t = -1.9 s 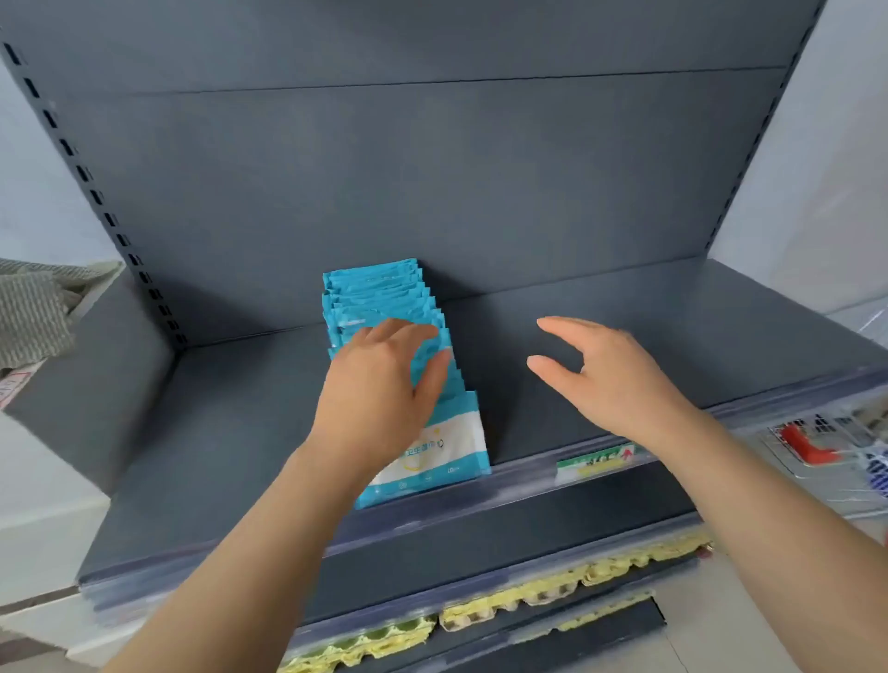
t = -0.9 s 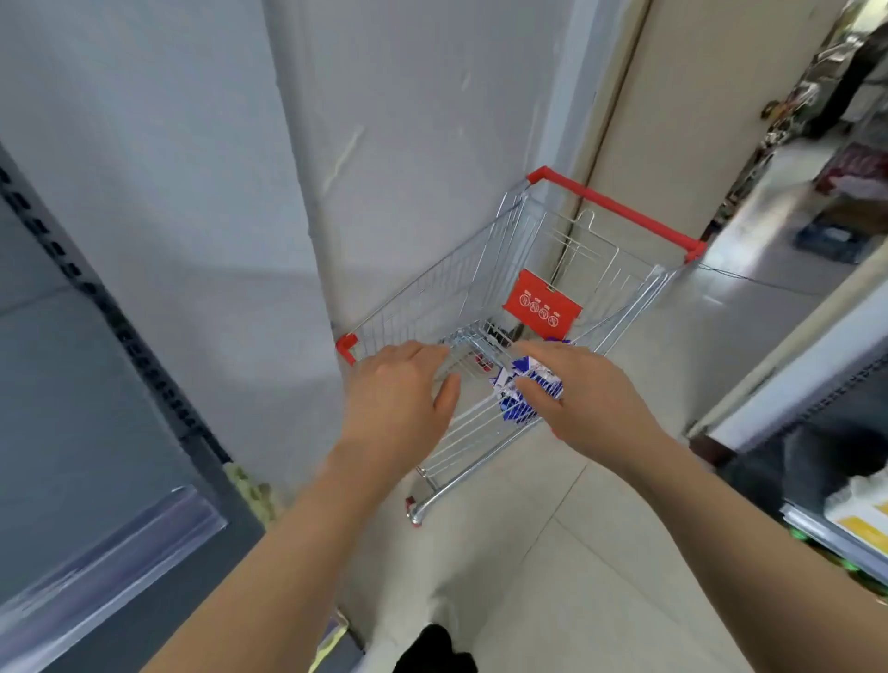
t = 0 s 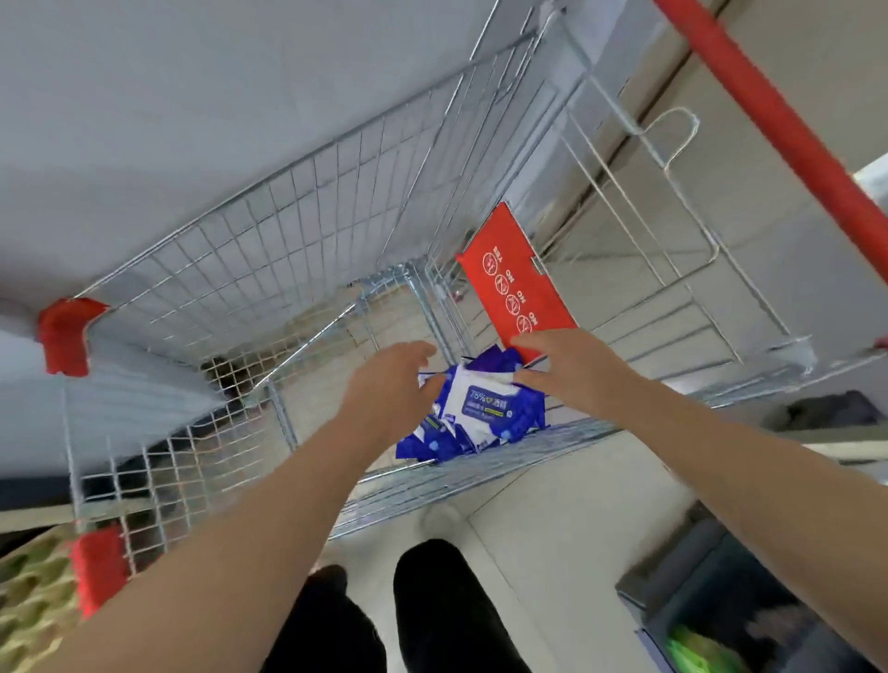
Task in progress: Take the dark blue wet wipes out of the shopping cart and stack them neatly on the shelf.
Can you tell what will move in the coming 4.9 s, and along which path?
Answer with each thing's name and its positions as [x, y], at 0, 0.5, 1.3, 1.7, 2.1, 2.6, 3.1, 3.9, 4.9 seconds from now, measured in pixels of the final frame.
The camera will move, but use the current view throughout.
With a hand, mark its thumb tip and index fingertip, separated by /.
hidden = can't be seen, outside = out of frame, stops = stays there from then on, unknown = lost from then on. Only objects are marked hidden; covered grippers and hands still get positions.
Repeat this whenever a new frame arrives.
dark blue wet wipe packs: [491, 405] [484, 403] [432, 418] [409, 401] [406, 406] [287, 336] hidden hidden hidden
dark blue wet wipe pack: hidden hidden [505, 395] [495, 400] [490, 399] [416, 278] hidden hidden hidden
dark blue wet wipe pack: hidden hidden hidden hidden [531, 408] [457, 324] hidden hidden hidden
left hand: [438, 373]/[433, 348] [464, 405]/[454, 394] [415, 419]/[407, 405] [390, 402]/[384, 389] [386, 408]/[380, 394] [270, 338]/[247, 319] unknown
right hand: [513, 373]/[513, 343] [512, 373]/[503, 376] [505, 381]/[487, 352] [495, 387]/[490, 371] [496, 398]/[490, 378] [425, 274]/[437, 257] unknown

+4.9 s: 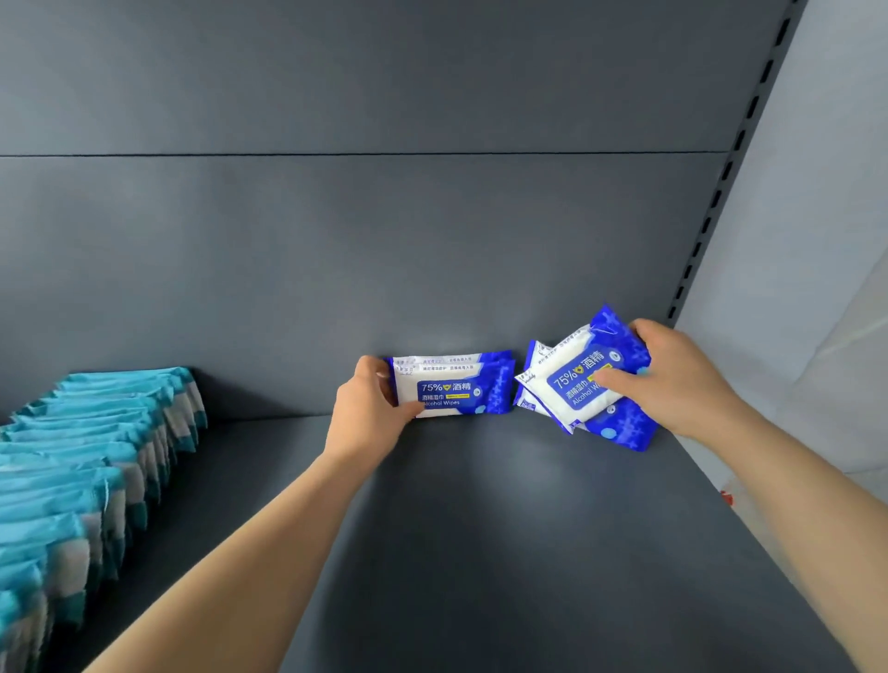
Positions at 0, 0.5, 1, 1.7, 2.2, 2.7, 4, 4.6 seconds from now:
dark blue wet wipe packs: [452, 384] [458, 383] [457, 361] stops
dark blue wet wipe pack: [583, 369] [575, 392] [560, 379] [546, 412] [495, 400] [467, 405] [473, 435] [473, 435]
dark blue wet wipe pack: [610, 419] [595, 444] [517, 426] [468, 411] [428, 398] [465, 370] [474, 394] [474, 394]
left hand: [418, 403]/[393, 374] [415, 374]/[397, 382] [456, 419]/[453, 417] [420, 431]/[418, 417] [419, 402]/[400, 405] [422, 405]/[404, 395] [448, 416]/[439, 379] outside
right hand: [597, 373]/[613, 361] [588, 396]/[598, 380] [580, 383]/[569, 355] [572, 402]/[575, 390] [522, 406]/[537, 393] [499, 413]/[511, 402] [555, 417]/[559, 387] outside

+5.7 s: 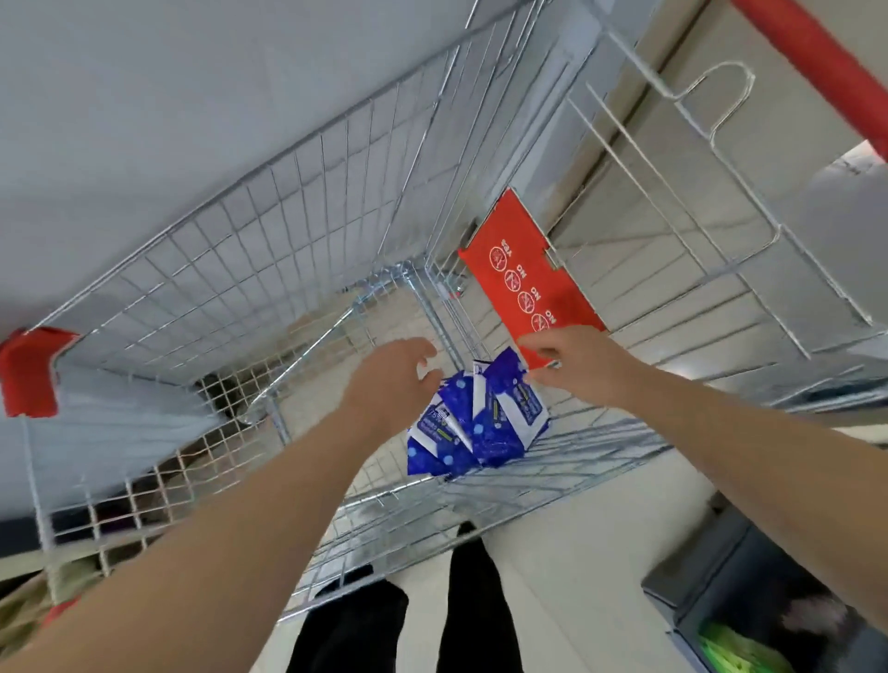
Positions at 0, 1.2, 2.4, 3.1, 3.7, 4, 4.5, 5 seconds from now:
dark blue wet wipe packs: [451, 430] [457, 400] [481, 391] hidden hidden hidden hidden hidden
dark blue wet wipe pack: [511, 409] [500, 331] [489, 309] hidden hidden hidden hidden hidden
dark blue wet wipe pack: hidden [453, 325] [448, 284] hidden hidden hidden hidden hidden
left hand: [439, 368]/[434, 351] [416, 398]/[421, 388] [471, 379]/[459, 382] unknown
right hand: [525, 381]/[522, 350] [500, 295]/[503, 288] [494, 283]/[502, 282] unknown

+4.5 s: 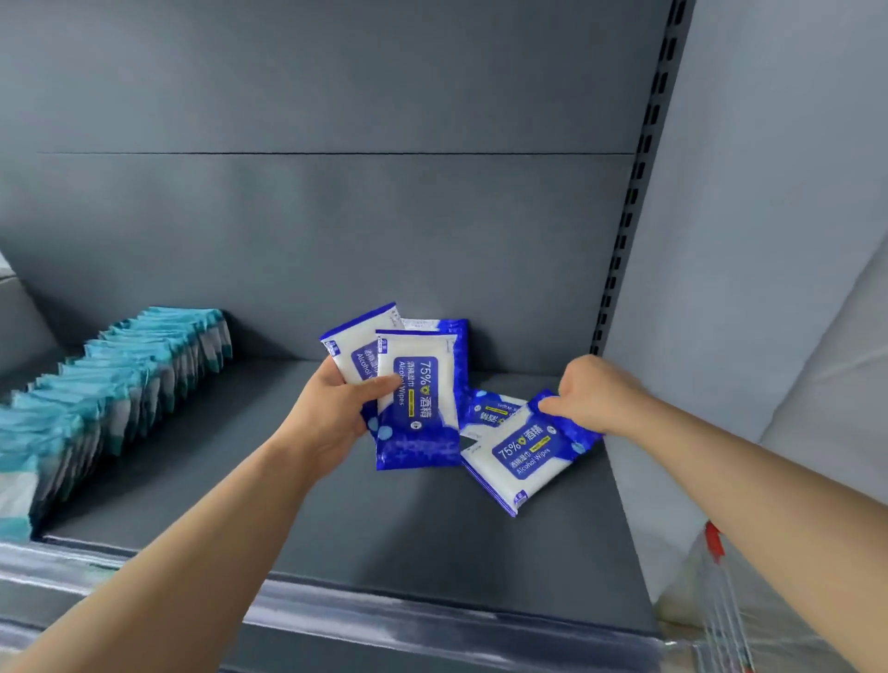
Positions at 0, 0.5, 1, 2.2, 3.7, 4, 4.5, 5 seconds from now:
dark blue wet wipe packs: [409, 393] [404, 373] [385, 384] [396, 370] [404, 351] stops
dark blue wet wipe pack: [529, 451] [504, 462] [504, 462] [504, 462] [453, 395] [470, 391] [478, 385] [466, 380]
dark blue wet wipe pack: [491, 412] [475, 414] [456, 415] [456, 415] [402, 358] [373, 362] [361, 363] [382, 389]
left hand: [400, 378]/[394, 358] [370, 356]/[390, 348] [364, 349]/[374, 347] [371, 366]/[366, 340] [385, 378]/[379, 380] [355, 342]/[351, 341] [352, 363]/[376, 336] [378, 366]/[401, 354]
right hand: [545, 402]/[578, 407] [463, 375]/[468, 370] [408, 364]/[413, 352] [441, 371]/[458, 334] [469, 399]/[466, 369] [483, 393]/[489, 371] [508, 395]/[503, 368] [491, 386]/[494, 360]

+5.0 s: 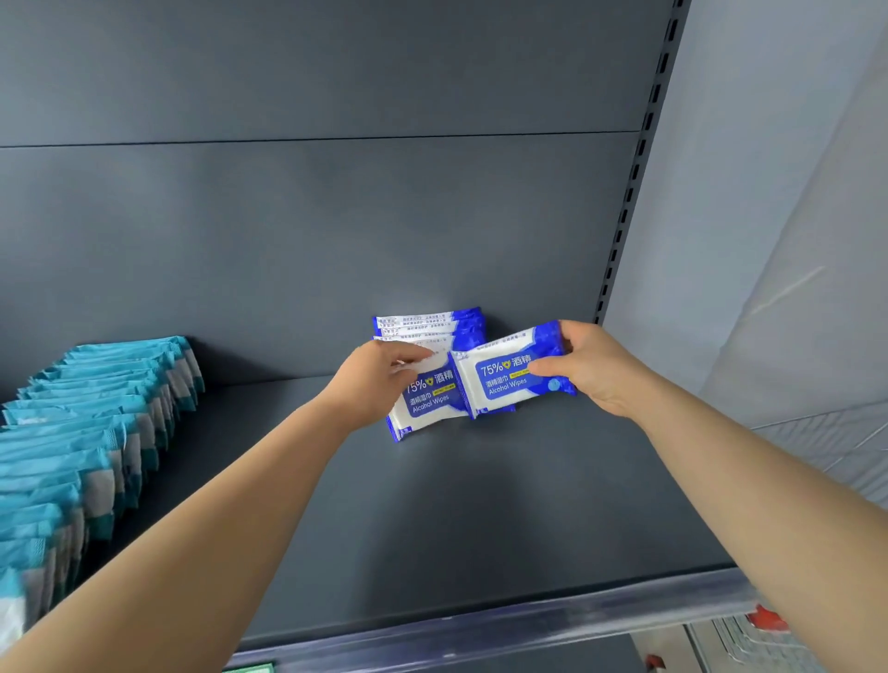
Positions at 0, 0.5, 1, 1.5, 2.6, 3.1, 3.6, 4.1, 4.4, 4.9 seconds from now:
dark blue wet wipe pack: [513, 369] [467, 399] [442, 391] [425, 398] hidden hidden hidden hidden hidden hidden
dark blue wet wipe pack: [427, 394] [399, 409] [370, 383] [423, 365] hidden hidden hidden hidden hidden hidden
dark blue wet wipe packs: hidden hidden hidden hidden outside outside outside outside [877, 635] [865, 633]
left hand: [407, 371]/[426, 354] [415, 386]/[385, 368] [395, 401]/[368, 368] [406, 411]/[375, 377] outside outside outside outside [876, 593]/[869, 582] [875, 595]/[868, 586]
right hand: [531, 371]/[525, 344] [472, 393]/[486, 378] [466, 391]/[494, 348] [453, 402]/[480, 374] outside outside outside outside outside outside

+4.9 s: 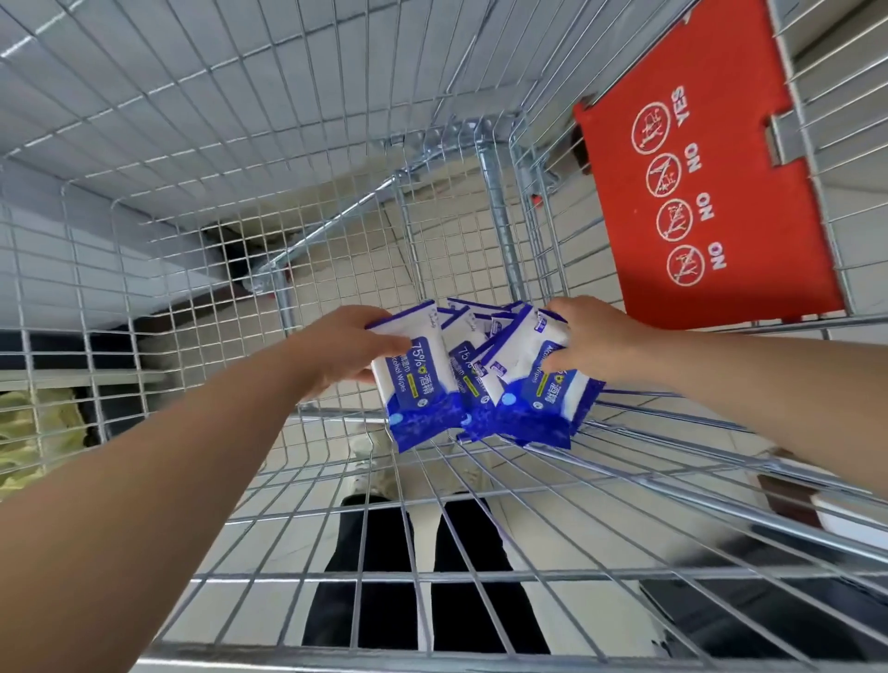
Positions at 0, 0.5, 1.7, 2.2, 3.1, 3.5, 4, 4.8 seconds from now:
dark blue wet wipe packs: [419, 377] [490, 384] hidden hidden hidden hidden hidden hidden
dark blue wet wipe pack: [534, 377] [578, 322] hidden hidden hidden hidden hidden hidden
dark blue wet wipe pack: [577, 400] [620, 351] hidden hidden hidden hidden hidden hidden
left hand: [408, 346]/[405, 332] [477, 356]/[482, 346] unknown
right hand: [541, 369]/[544, 332] [601, 288]/[594, 267] unknown

